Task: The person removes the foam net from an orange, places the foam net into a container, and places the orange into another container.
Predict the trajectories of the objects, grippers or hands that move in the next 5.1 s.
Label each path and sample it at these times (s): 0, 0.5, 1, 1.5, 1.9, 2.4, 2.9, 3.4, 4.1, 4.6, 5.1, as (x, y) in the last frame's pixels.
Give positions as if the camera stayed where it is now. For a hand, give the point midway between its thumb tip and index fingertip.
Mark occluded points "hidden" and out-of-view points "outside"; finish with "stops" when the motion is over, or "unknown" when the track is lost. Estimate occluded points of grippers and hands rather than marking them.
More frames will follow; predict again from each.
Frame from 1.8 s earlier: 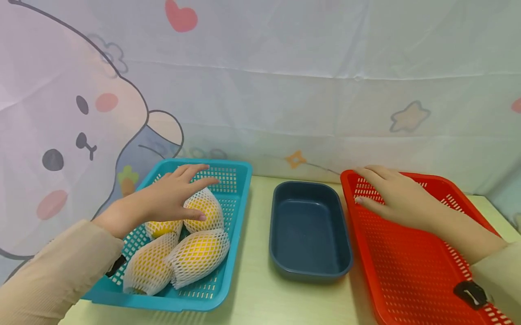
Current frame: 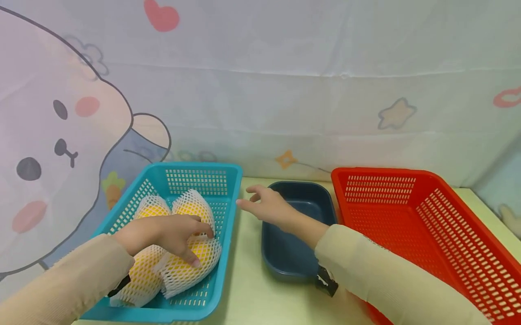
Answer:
orange: (194, 260) (194, 260) (193, 263) (194, 263) (193, 262) (194, 261) (189, 255) (187, 246) (188, 232) (200, 216) (222, 199)
white foam net: (190, 265) (190, 265) (191, 266) (191, 266) (190, 266) (190, 266) (186, 259) (183, 249) (185, 235) (199, 219) (222, 205)
left hand: (209, 248) (209, 253) (211, 259) (208, 262) (204, 262) (206, 263) (200, 254) (195, 245) (196, 231) (208, 212) (231, 198)
right hand: (242, 194) (230, 202) (225, 213) (224, 213) (224, 214) (225, 215) (225, 214) (225, 214) (224, 215) stops

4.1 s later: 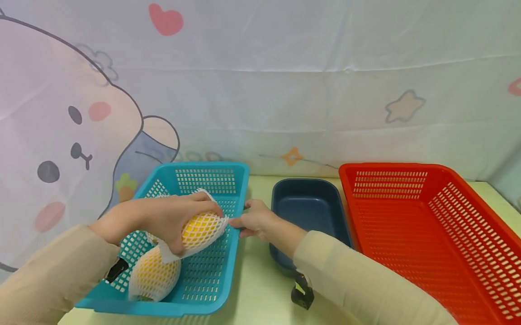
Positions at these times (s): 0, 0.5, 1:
orange: (198, 229) (209, 214) (230, 197)
white foam net: (195, 233) (208, 217) (230, 203)
left hand: (206, 229) (216, 210) (238, 196)

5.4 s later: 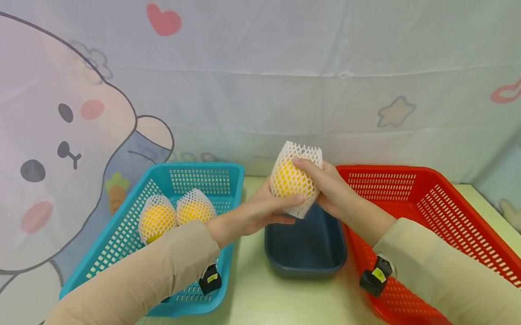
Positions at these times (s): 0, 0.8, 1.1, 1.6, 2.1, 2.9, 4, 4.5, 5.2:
orange: (294, 181) (297, 184) (297, 187) (294, 184) (294, 185) (295, 188) stops
white foam net: (296, 179) (303, 174) (304, 173) (303, 167) (302, 167) (303, 166) (300, 163) stops
left hand: (293, 184) (298, 178) (299, 177) (297, 173) (291, 171) (295, 176) (298, 179) stops
right hand: (289, 160) (297, 154) (299, 154) (298, 149) (290, 160) stops

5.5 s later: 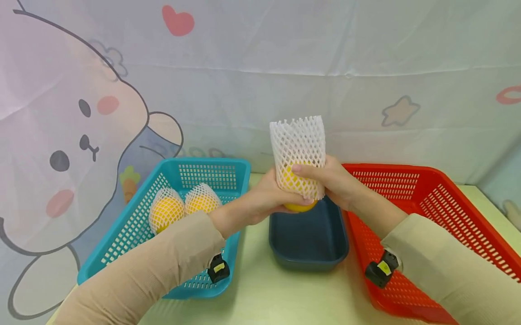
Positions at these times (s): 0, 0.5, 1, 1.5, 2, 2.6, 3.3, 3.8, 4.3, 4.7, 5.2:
white foam net: (299, 158) (301, 158) (307, 153) (307, 153) (302, 151) (309, 145) (324, 136) (328, 135) (333, 138) (331, 145) (321, 159)
left hand: (305, 181) (307, 182) (307, 185) (307, 186) (307, 187) (306, 187) (305, 188) (306, 191) (304, 188) (301, 182) (298, 175)
right hand: (290, 162) (291, 163) (298, 156) (298, 153) (292, 168) (299, 158) (309, 149) (313, 145) (316, 146) (316, 152) (307, 173)

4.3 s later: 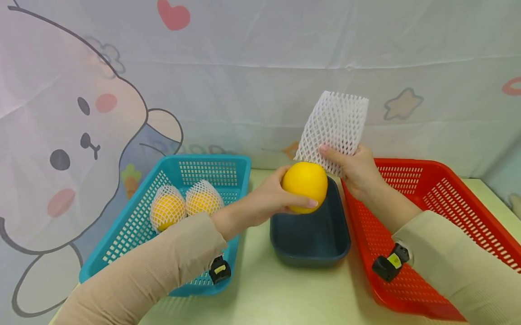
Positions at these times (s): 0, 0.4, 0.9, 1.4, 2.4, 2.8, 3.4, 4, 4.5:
orange: (304, 187) (301, 182) (299, 174) (299, 170) stops
white foam net: (334, 133) (332, 140) (322, 155) (307, 188) (293, 213) (289, 215) (288, 219) (295, 222) (295, 222)
left hand: (304, 184) (301, 179) (298, 171) (298, 166) (299, 167) (294, 168) (296, 169) (295, 166) (296, 164)
right hand: (317, 141) (317, 147) (308, 169) (297, 180) (288, 206) (278, 210) (283, 207) (281, 193) (308, 169)

